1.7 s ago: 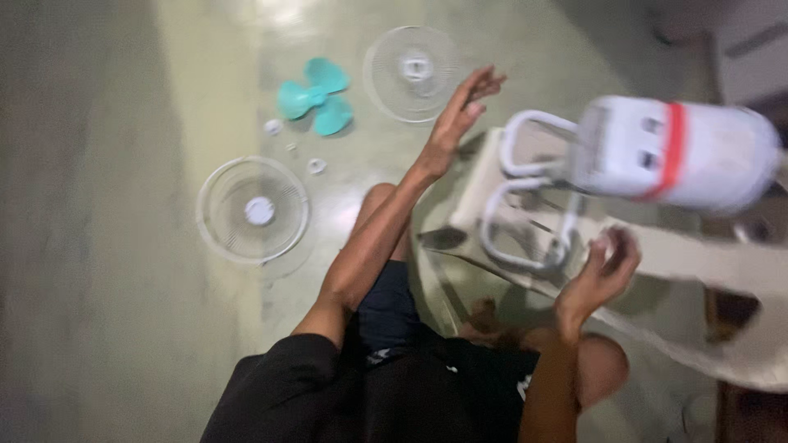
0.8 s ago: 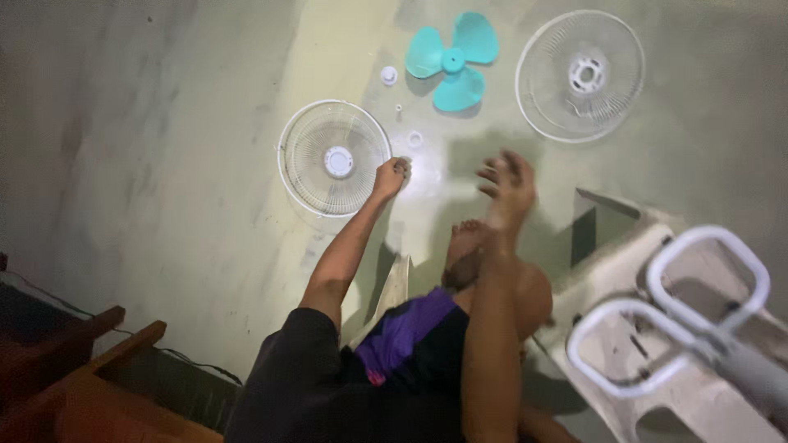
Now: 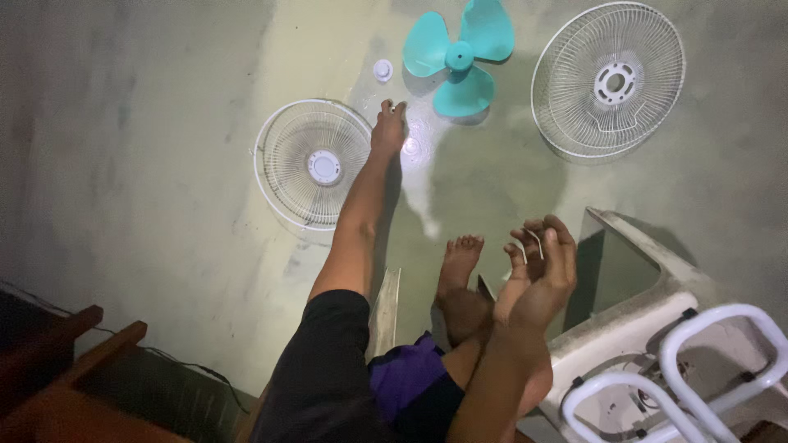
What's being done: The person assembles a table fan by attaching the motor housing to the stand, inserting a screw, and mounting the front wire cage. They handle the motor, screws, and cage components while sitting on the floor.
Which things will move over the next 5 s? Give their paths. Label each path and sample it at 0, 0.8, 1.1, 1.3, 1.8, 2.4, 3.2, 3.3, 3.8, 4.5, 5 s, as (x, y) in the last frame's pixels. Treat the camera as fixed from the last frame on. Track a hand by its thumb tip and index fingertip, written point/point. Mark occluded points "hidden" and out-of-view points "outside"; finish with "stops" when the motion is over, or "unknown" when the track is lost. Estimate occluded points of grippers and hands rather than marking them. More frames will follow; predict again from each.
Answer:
white fan motor with red stripe on tube stand: (696, 400) (696, 400) (696, 400) (696, 400) (696, 400) (696, 400) (696, 400) (753, 334) (740, 327) (721, 313) (718, 325)
small white plastic knob: (393, 107) (381, 112) (379, 178) (383, 202) (430, 328) outside outside outside outside outside outside
thin white twist tie: (536, 242) (522, 238) (511, 251) hidden hidden hidden hidden hidden hidden hidden hidden
left hand: (399, 123)/(405, 103) (378, 118)/(378, 107) (368, 198)/(390, 188) (364, 239)/(391, 232) outside/(448, 439) outside outside outside outside outside outside
right hand: (552, 235)/(548, 220) (540, 230)/(534, 216) (524, 239)/(519, 225) (514, 249)/(508, 236) (500, 289)/(495, 270) outside/(565, 425) outside outside outside outside outside

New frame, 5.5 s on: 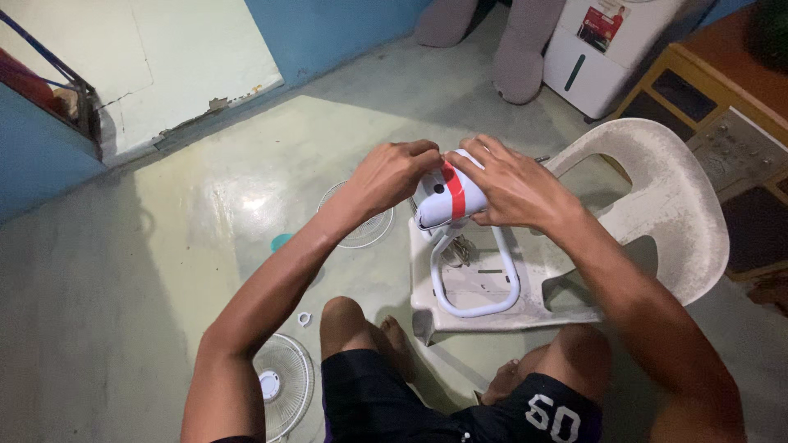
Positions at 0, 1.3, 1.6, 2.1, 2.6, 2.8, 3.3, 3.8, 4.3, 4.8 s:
small white plastic knob: hidden (399, 172) (396, 175) (415, 160) (426, 161) stops
left hand: (420, 173)/(435, 164) (388, 172)/(394, 164) (387, 174)/(392, 165) (417, 167)/(410, 155) (429, 169)/(420, 166) (428, 172)/(420, 167) (428, 174)/(423, 166) (429, 176)/(429, 166) (431, 163)/(446, 159) (432, 170)/(448, 150)
right hand: (478, 219)/(449, 155) (486, 223)/(473, 141) (495, 218)/(470, 147) (493, 215)/(468, 145) (492, 219)/(468, 147) (492, 221)/(467, 150) (488, 220)/(466, 147) stops

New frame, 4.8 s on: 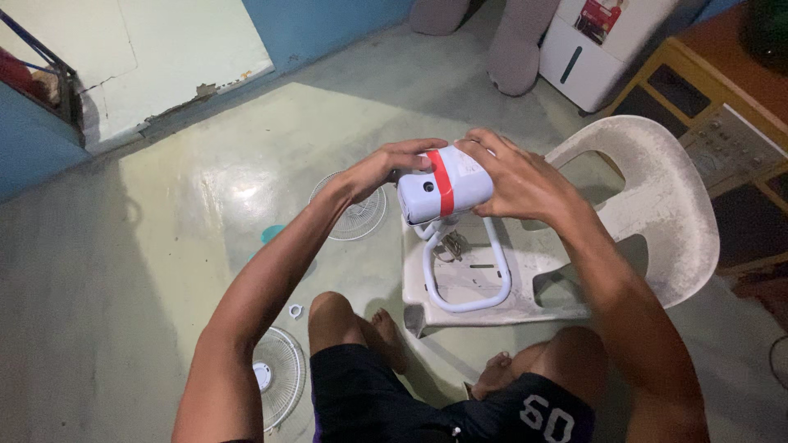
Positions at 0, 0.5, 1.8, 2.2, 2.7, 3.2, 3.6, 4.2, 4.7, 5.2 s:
white fan motor with red stripe on tube stand: (446, 190) (444, 188) (453, 187) (454, 186) (456, 184) (458, 183) (460, 184) (466, 186) (430, 240) (430, 240)
left hand: (427, 166)/(443, 145) (427, 160)/(442, 150) (428, 217)/(408, 152) (419, 245)/(393, 176) (441, 242)/(416, 189) (463, 223)/(453, 202) (465, 222)/(456, 201) (441, 245)/(410, 185) (423, 276)/(411, 237) (345, 275)/(349, 270)
right hand: (480, 216)/(459, 146) (477, 216)/(458, 143) (496, 176)/(496, 141) (541, 187)/(552, 153) (523, 199)/(521, 174) (488, 215)/(494, 197) (487, 214)/(491, 200) (498, 234)/(521, 197) (493, 266)/(497, 239) (362, 281)/(361, 276)

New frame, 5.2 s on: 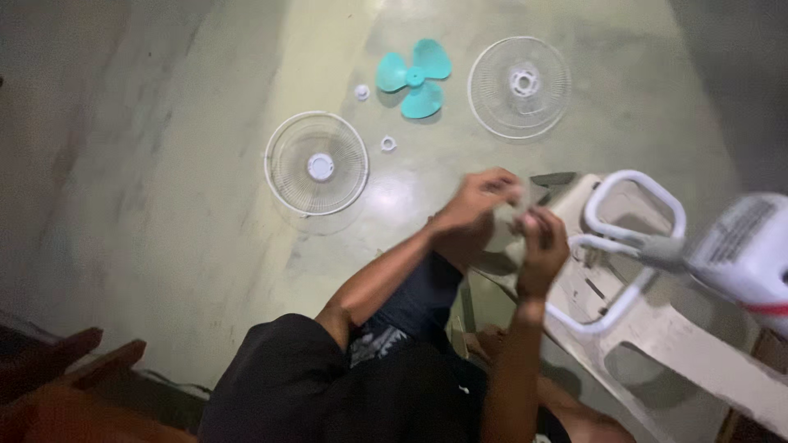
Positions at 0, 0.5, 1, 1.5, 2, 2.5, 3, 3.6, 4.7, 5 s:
white wire rear fan cage with open hub: (521, 85) (521, 85) (521, 85) (521, 85) (521, 85) (521, 85) (515, 81) (519, 60) (472, 200) (460, 236)
left hand: (511, 193)/(515, 188) (383, 169)/(380, 164) (419, 148)/(415, 144) (409, 161)/(405, 155) (450, 138)/(448, 131) (506, 120)/(501, 107) (523, 127)/(522, 124) (518, 113)/(537, 68) (406, 287)/(451, 294) (396, 326)/(448, 333)
right hand: (530, 220)/(530, 212) (465, 134)/(468, 126) (501, 127)/(498, 125) (501, 113)/(497, 113) (539, 149)/(531, 146) (543, 138)/(533, 136) (533, 133)/(527, 133) (527, 140)/(519, 139) (559, 285)/(565, 261) (558, 320)/(567, 294)

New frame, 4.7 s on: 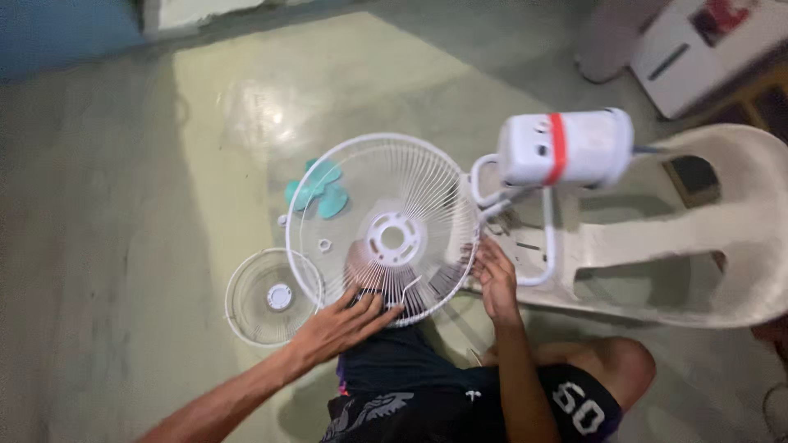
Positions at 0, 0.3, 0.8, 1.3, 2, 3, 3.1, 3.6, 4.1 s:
white fan motor with red stripe on tube stand: (554, 158) (554, 158) (554, 158) (554, 158) (554, 158) (556, 129) (560, 123) (622, 132) (630, 137)
white wire rear fan cage with open hub: (388, 234) (402, 272) (407, 288) (441, 278) (568, 268) outside outside outside (758, 299)
left hand: (364, 325)/(397, 305) (371, 361)/(407, 335) (334, 336)/(341, 270) (325, 291)/(348, 255) (408, 251)/(423, 228) (547, 158)/(532, 153) (543, 157)/(534, 151) (564, 173)/(587, 145) (568, 177)/(583, 165)
right hand: (481, 253)/(477, 235) (497, 279)/(493, 257) (491, 278)/(482, 257) (550, 293)/(526, 269) (692, 333)/(673, 301) (787, 400)/(781, 365) outside/(784, 370) (784, 438)/(781, 394) (764, 412)/(761, 374)

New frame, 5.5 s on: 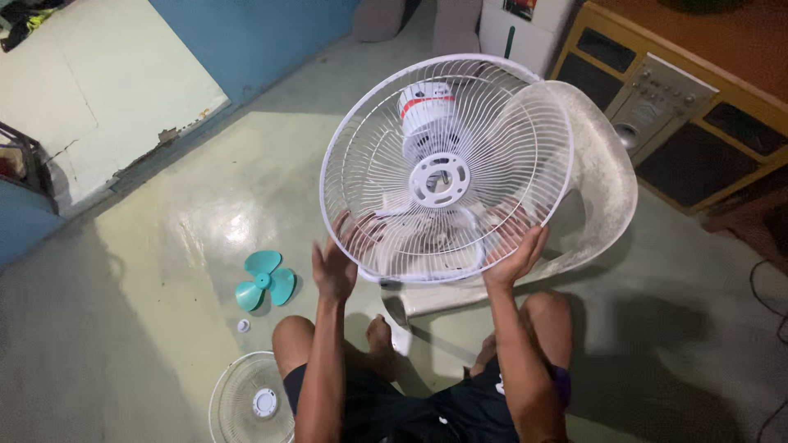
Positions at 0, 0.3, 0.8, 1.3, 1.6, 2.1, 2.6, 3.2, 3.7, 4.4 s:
white wire rear fan cage with open hub: (442, 175) (431, 179) (431, 181) (446, 192) (448, 179) (435, 159) stops
left hand: (321, 248)/(348, 213) (373, 258)/(348, 212) (368, 258)/(347, 212) (339, 192)/(350, 151) (357, 150)/(377, 110) (348, 136)/(364, 105) (343, 156)/(350, 119) (343, 156)/(346, 118) (345, 159)/(347, 124) (310, 137)/(362, 125)
right hand: (539, 231)/(535, 209) (525, 236)/(526, 215) (521, 243)/(521, 224) (527, 249)/(513, 223) (505, 228)/(504, 210) (493, 205)/(495, 191) (514, 185)/(515, 174) (527, 183)/(518, 168) stops

